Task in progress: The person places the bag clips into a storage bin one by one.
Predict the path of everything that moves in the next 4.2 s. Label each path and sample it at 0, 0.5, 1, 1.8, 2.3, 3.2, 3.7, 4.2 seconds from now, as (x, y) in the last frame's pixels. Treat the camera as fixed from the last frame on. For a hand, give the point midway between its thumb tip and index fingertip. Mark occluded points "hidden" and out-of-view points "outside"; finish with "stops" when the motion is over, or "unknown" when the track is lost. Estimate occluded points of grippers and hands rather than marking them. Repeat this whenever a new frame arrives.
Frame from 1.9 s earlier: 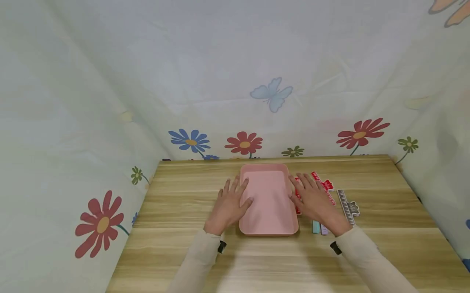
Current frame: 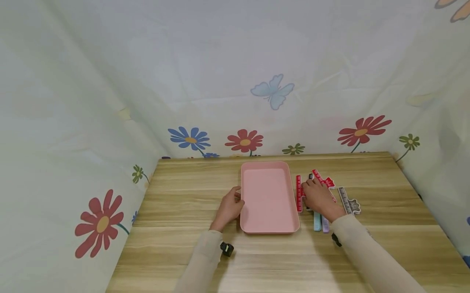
red bag clip: (300, 194) (299, 193) (300, 190) (291, 181) (278, 179) (261, 179) (254, 184) (250, 185)
right hand: (296, 190) (296, 190) (297, 187) (287, 178) (275, 176) (258, 175) (252, 180) (247, 182)

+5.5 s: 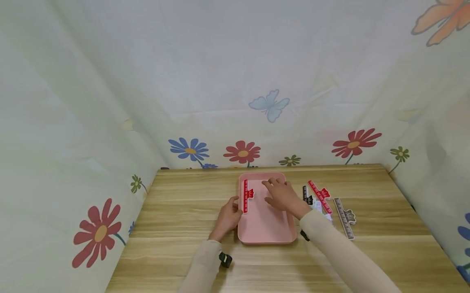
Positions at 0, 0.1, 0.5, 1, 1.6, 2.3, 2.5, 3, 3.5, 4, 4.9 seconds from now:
black bag clip: (307, 200) (307, 200) (307, 200) (307, 200) (306, 203) (305, 202) (304, 202) (303, 198) (299, 195) (289, 190) (273, 188)
right hand: (259, 189) (259, 189) (273, 190) (288, 189) (299, 195) (301, 198) (300, 199) (301, 194) (296, 192) (287, 187) (271, 185)

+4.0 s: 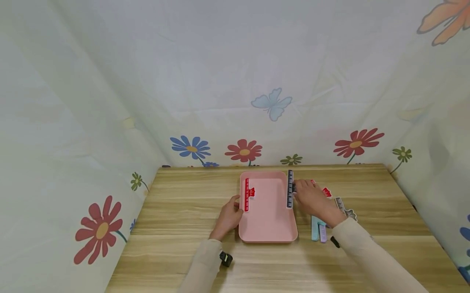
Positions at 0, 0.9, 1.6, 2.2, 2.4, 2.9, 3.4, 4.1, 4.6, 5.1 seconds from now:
black bag clip: (291, 189) (275, 187) (265, 191) (262, 194) stops
right hand: (288, 186) (273, 184) (263, 186) (260, 187) (257, 187) (255, 187) (256, 187) (259, 184) (268, 184) (280, 187)

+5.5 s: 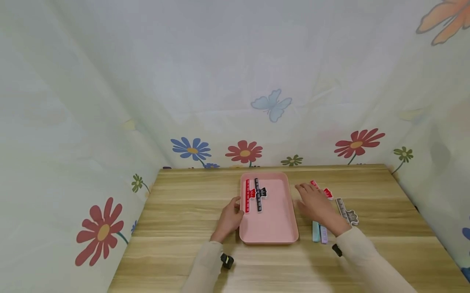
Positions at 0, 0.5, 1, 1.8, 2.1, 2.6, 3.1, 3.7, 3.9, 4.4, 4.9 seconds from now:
light blue bag clip: (316, 226) (316, 226) (316, 226) (316, 219) (314, 220) (311, 213) (310, 205) (304, 199) (301, 197) (289, 192) (280, 192)
right hand: (291, 192) (301, 201) (309, 209) (313, 216) (311, 217) (309, 210) (309, 202) (301, 196) (297, 194) (286, 189) (277, 187)

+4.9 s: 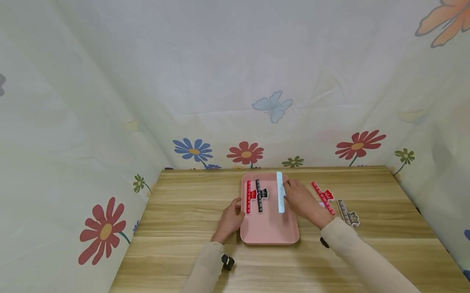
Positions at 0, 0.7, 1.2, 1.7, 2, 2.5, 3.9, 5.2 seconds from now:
light blue bag clip: (281, 192) (273, 193) (272, 195) stops
right hand: (278, 188) (271, 189) (271, 187) (268, 190) (268, 191) (267, 190) (295, 195) (318, 216)

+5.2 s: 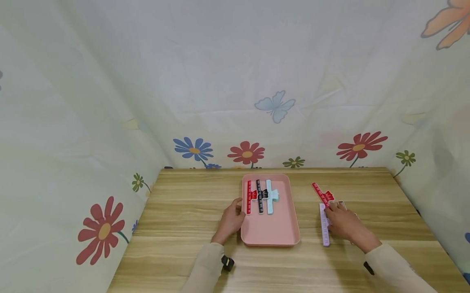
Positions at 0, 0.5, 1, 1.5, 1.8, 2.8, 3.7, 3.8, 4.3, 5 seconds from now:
lavender bag clip: (325, 224) (324, 223) (321, 222) (311, 213) (304, 210) (278, 208) (257, 216) (256, 217) (251, 222) (251, 222)
right hand: (319, 217) (320, 219) (317, 217) (307, 208) (301, 206) (274, 205) (256, 212) (254, 214) (249, 218) (248, 219)

